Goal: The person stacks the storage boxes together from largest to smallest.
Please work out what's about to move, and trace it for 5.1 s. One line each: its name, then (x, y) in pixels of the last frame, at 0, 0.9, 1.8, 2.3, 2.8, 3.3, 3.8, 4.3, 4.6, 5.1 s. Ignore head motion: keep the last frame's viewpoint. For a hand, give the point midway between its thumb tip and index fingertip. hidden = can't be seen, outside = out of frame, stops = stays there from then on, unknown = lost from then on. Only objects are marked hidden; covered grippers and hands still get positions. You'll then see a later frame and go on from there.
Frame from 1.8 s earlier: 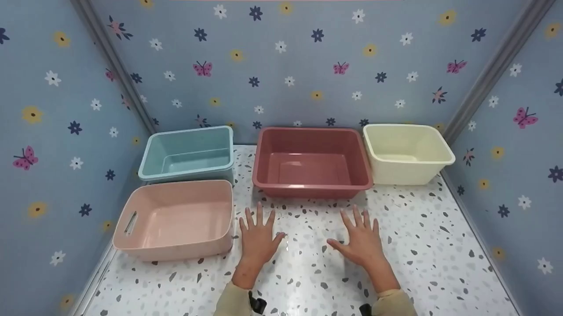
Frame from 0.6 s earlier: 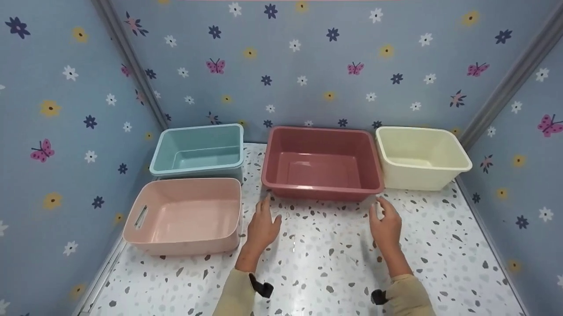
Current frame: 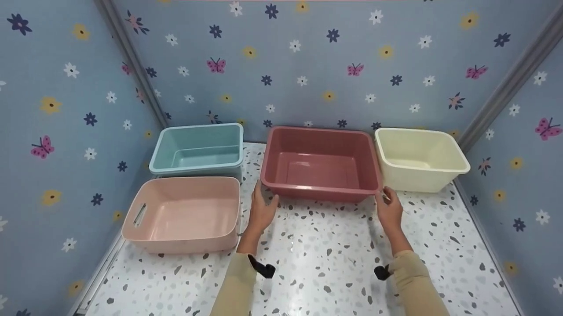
large dark red plastic tub: (322, 163) (320, 164) (320, 163) (319, 167) (322, 172) (321, 183) (320, 193) stops
left hand: (261, 182) (256, 168) (255, 164) (251, 168) (248, 176) (246, 189) (246, 202) (248, 203) (249, 200) (250, 198)
right hand: (374, 184) (372, 174) (369, 174) (372, 177) (382, 187) (386, 203) (386, 213) stops

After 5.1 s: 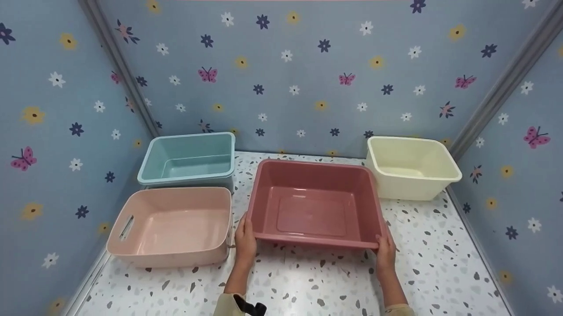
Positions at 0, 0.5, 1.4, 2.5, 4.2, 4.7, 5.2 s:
light pink basket with handle slots: (173, 226) (173, 226) (173, 226) (173, 226) (182, 224) (187, 225) (187, 225)
left hand: (241, 209) (242, 210) (240, 201) (109, 225) (130, 212) stops
right hand: (375, 223) (376, 223) (374, 227) (375, 225) (277, 242) (252, 251) (234, 243)

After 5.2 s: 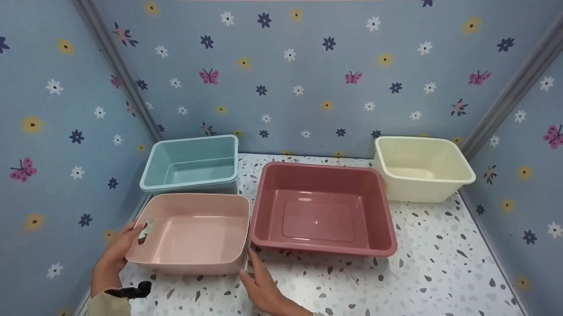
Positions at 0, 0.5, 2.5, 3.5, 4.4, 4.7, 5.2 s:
light pink basket with handle slots: (191, 233) (191, 233) (187, 224) (255, 205) (314, 203) (321, 200) (324, 200)
left hand: (136, 217) (138, 218) (117, 206) (186, 183) (245, 177) (252, 175) (260, 173)
right hand: (238, 252) (236, 236) (250, 231) (318, 212) (376, 214) (382, 212) (377, 207)

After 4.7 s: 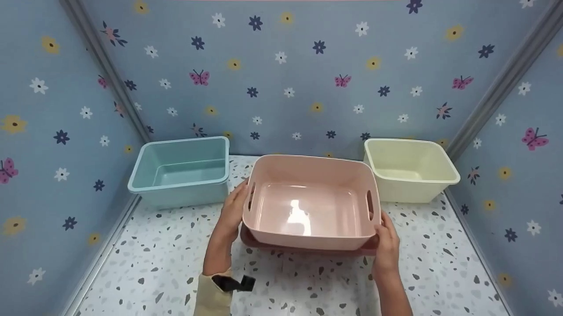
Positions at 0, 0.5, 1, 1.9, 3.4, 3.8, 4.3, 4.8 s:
left hand: (243, 177) (251, 174) (250, 173) (258, 162) (262, 170) (261, 174) (262, 177) (262, 183)
right hand: (372, 211) (366, 207) (364, 197) (364, 193) (354, 195) (354, 197) (351, 201) (352, 202)

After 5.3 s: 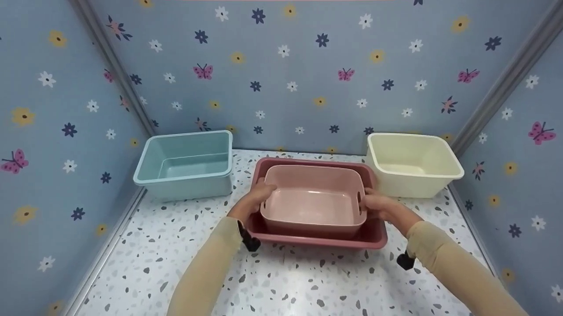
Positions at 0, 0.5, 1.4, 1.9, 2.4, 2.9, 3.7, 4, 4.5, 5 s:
left hand: (265, 178) (266, 179) (266, 179) (258, 184) (251, 193) (239, 202) (190, 176) (198, 161) (222, 165) (223, 174)

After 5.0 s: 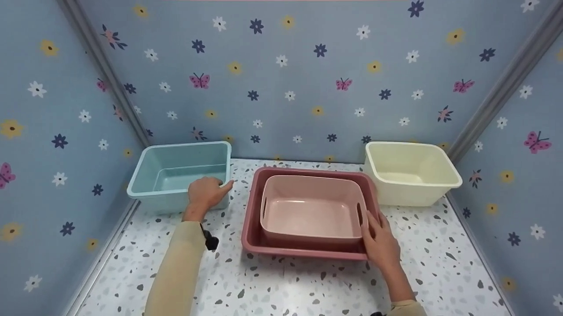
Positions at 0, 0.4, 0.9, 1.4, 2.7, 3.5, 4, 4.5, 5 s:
light blue plastic tub: (182, 176) (185, 181) (188, 187) (191, 193) (193, 214) (193, 219) stops
left hand: (220, 185) (220, 192) (222, 202) (225, 211) (227, 238) (229, 243) (225, 236) (181, 218) (143, 198)
right hand: (359, 211) (359, 212) (359, 212) (359, 211) (359, 212) (359, 212) (361, 216) (354, 218) (343, 217)

